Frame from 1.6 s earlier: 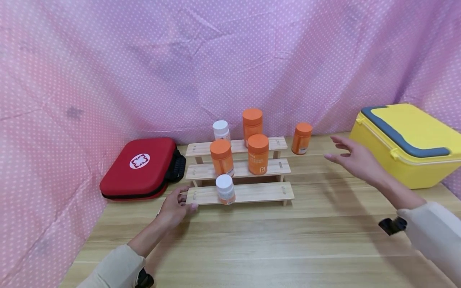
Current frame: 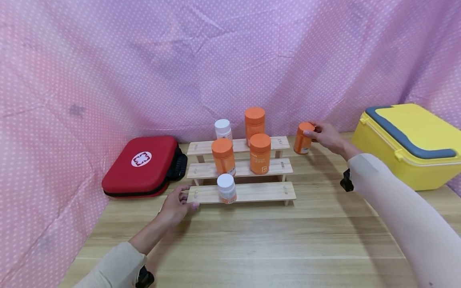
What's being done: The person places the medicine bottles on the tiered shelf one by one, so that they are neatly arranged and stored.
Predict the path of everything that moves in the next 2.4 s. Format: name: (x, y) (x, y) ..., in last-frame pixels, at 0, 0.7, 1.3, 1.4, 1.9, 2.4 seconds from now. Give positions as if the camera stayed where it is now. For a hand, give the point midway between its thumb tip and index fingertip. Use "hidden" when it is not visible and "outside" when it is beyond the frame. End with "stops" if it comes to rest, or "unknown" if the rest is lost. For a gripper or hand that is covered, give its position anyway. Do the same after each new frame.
small orange medicine bottle: (304, 138) (315, 149) (326, 169) (324, 171) (290, 178) (268, 182)
right hand: (304, 128) (316, 140) (331, 159) (331, 161) (291, 169) (266, 174)

